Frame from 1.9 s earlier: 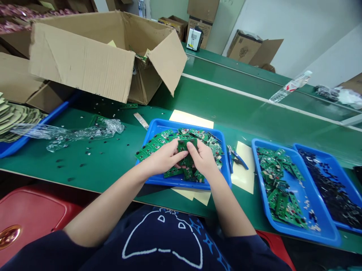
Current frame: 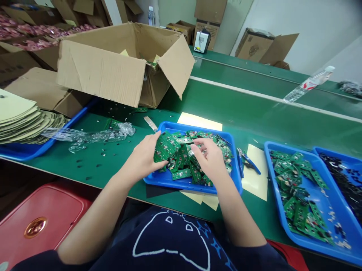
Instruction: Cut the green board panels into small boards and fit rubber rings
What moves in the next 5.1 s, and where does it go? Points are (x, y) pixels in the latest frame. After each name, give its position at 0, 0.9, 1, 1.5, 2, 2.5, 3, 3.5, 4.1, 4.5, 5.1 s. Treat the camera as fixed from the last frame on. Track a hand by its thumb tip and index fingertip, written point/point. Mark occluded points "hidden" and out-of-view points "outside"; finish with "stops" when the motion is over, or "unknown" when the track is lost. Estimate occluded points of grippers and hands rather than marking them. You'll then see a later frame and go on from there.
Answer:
green circuit board panel: (166, 148) (179, 163) (180, 164) (183, 158) (183, 153) (181, 154) (186, 148) hidden hidden hidden hidden
left hand: (169, 161)/(166, 133) (186, 159)/(176, 162) (185, 165)/(179, 162) (186, 150)/(182, 142) (187, 153)/(183, 149) (183, 142)/(185, 145) (186, 146)/(183, 151) (179, 144)/(169, 150) (159, 144)/(160, 137) (160, 139)/(160, 132) (145, 179)/(148, 174)
right hand: (193, 145)/(192, 142) (194, 140)/(198, 142) (197, 138)/(202, 137) (195, 143)/(193, 155) (194, 142)/(193, 152) (198, 139)/(199, 145) (190, 146)/(192, 155) (195, 137)/(197, 138) (217, 150)/(219, 141) (219, 147)/(223, 139) (225, 169)/(236, 155)

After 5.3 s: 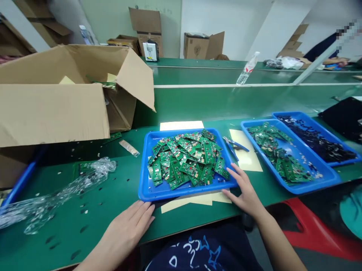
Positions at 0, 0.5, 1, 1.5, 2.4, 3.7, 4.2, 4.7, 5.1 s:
blue tray of green circuit boards: (187, 163) (186, 159) (191, 156) (195, 156) (192, 162) stops
black rubber sheet: (161, 203) (161, 203) (161, 203) (161, 203) (200, 216) (210, 226) (211, 223) (212, 223) (208, 221)
thin black rubber strip: hidden hidden hidden hidden hidden hidden hidden (177, 218) (198, 204)
left hand: (152, 216)/(155, 209) (143, 214)/(159, 203) (164, 216)/(161, 200) (148, 247)/(165, 232) (178, 242)/(172, 225) (183, 223)/(175, 208) (185, 222)/(173, 209) (184, 221)/(173, 212) (181, 223)/(179, 212)
right hand: (224, 191)/(228, 169) (224, 180)/(223, 171) (226, 178)/(225, 176) (228, 179)/(228, 177) (205, 229)/(198, 214) (182, 217)/(180, 222) (189, 218)/(184, 223) (189, 219)/(183, 224) (200, 202)/(195, 204)

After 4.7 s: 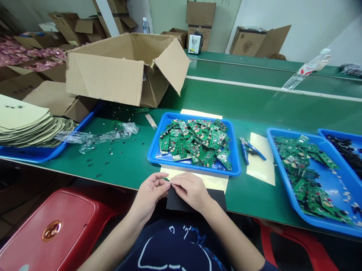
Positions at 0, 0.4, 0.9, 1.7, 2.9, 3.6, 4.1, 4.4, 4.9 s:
black rubber sheet: (195, 199) (193, 196) (170, 192) (182, 177) stops
thin black rubber strip: (167, 180) (187, 177) (312, 191) (244, 161) (243, 159) (226, 168) (219, 173) stops
small green circuit board: hidden hidden hidden hidden (209, 134) (199, 155) (199, 153) (199, 154) (200, 156)
left hand: (171, 184)/(166, 177) (169, 186)/(171, 180) (147, 179)/(150, 179) (167, 135)/(166, 133) (200, 135)/(203, 132) (206, 149)/(206, 145) (206, 148)/(203, 146) (206, 148)/(204, 148) (205, 149)/(203, 154)
right hand: (175, 184)/(169, 186) (189, 176)/(185, 176) (318, 160)/(319, 157) (221, 138)/(221, 133) (222, 135)/(224, 129) (210, 143)/(211, 135) (209, 149)/(204, 131) (210, 149)/(204, 132) (209, 150)/(202, 133)

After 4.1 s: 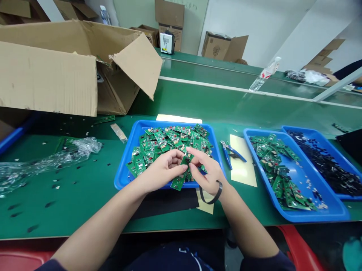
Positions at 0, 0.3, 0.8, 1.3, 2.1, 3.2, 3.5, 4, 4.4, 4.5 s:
thin black rubber strip: (208, 200) (208, 201) (208, 203) (206, 203) (217, 182) (199, 155) (199, 152) (201, 160) (212, 189) (212, 189)
small green circuit board: (181, 175) (182, 177) (183, 178) (184, 178) (180, 169) (187, 161) (190, 162) (183, 152) (188, 162) (187, 161)
left hand: (189, 167)/(186, 164) (189, 166)/(186, 166) (188, 167)/(186, 173) (188, 167)/(187, 172) (186, 159)/(184, 167) (185, 163)/(195, 156) (191, 167)/(198, 159) (183, 158)/(186, 146) (183, 163)/(193, 158) (183, 162)/(191, 156)
right hand: (193, 167)/(185, 148) (194, 167)/(185, 149) (193, 168)/(183, 151) (193, 168)/(183, 151) (197, 159)/(191, 160) (195, 163)/(193, 160) (201, 160)/(198, 163) (210, 171)/(201, 172) (200, 157)/(195, 166) (191, 167)/(189, 176)

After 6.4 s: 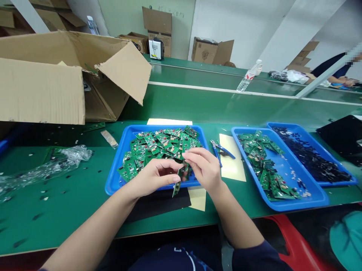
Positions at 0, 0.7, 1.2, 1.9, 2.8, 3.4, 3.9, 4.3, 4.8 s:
thin black rubber strip: (187, 170) (190, 154) (199, 182) (199, 197) (198, 184) (197, 179) (201, 158) (193, 169) (194, 173)
small green circuit board: (178, 181) (175, 162) (175, 162) (173, 165) (178, 161) (179, 163) (167, 160) (176, 169) (178, 172)
left hand: (182, 179)/(186, 174) (176, 166)/(180, 154) (172, 164)/(181, 159) (170, 165)/(178, 161) (173, 169)/(184, 160) (178, 168)/(187, 160) (167, 152)/(175, 152) (182, 166)/(185, 157) (183, 167)/(184, 160)
right hand: (191, 158)/(183, 154) (185, 166)/(182, 168) (179, 164)/(179, 176) (177, 170)/(177, 180) (179, 170)/(181, 184) (181, 170)/(183, 179) (193, 158)/(191, 160) (182, 163)/(191, 158) (182, 154)/(188, 155)

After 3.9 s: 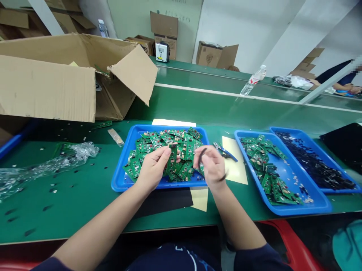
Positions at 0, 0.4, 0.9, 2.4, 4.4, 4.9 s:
thin black rubber strip: (205, 158) (197, 168) (198, 172) (192, 149) (302, 176) (297, 174)
small green circuit board: (172, 159) (181, 168) (182, 171) (178, 162) hidden hidden
left hand: (172, 150)/(180, 151) (186, 165)/(190, 157) (187, 166)/(188, 160) (186, 153)/(183, 160) unknown
right hand: (198, 157)/(195, 159) (187, 162)/(195, 157) (187, 154)/(192, 154) (188, 152)/(186, 153) (295, 188)/(311, 175) (295, 188)/(302, 173)

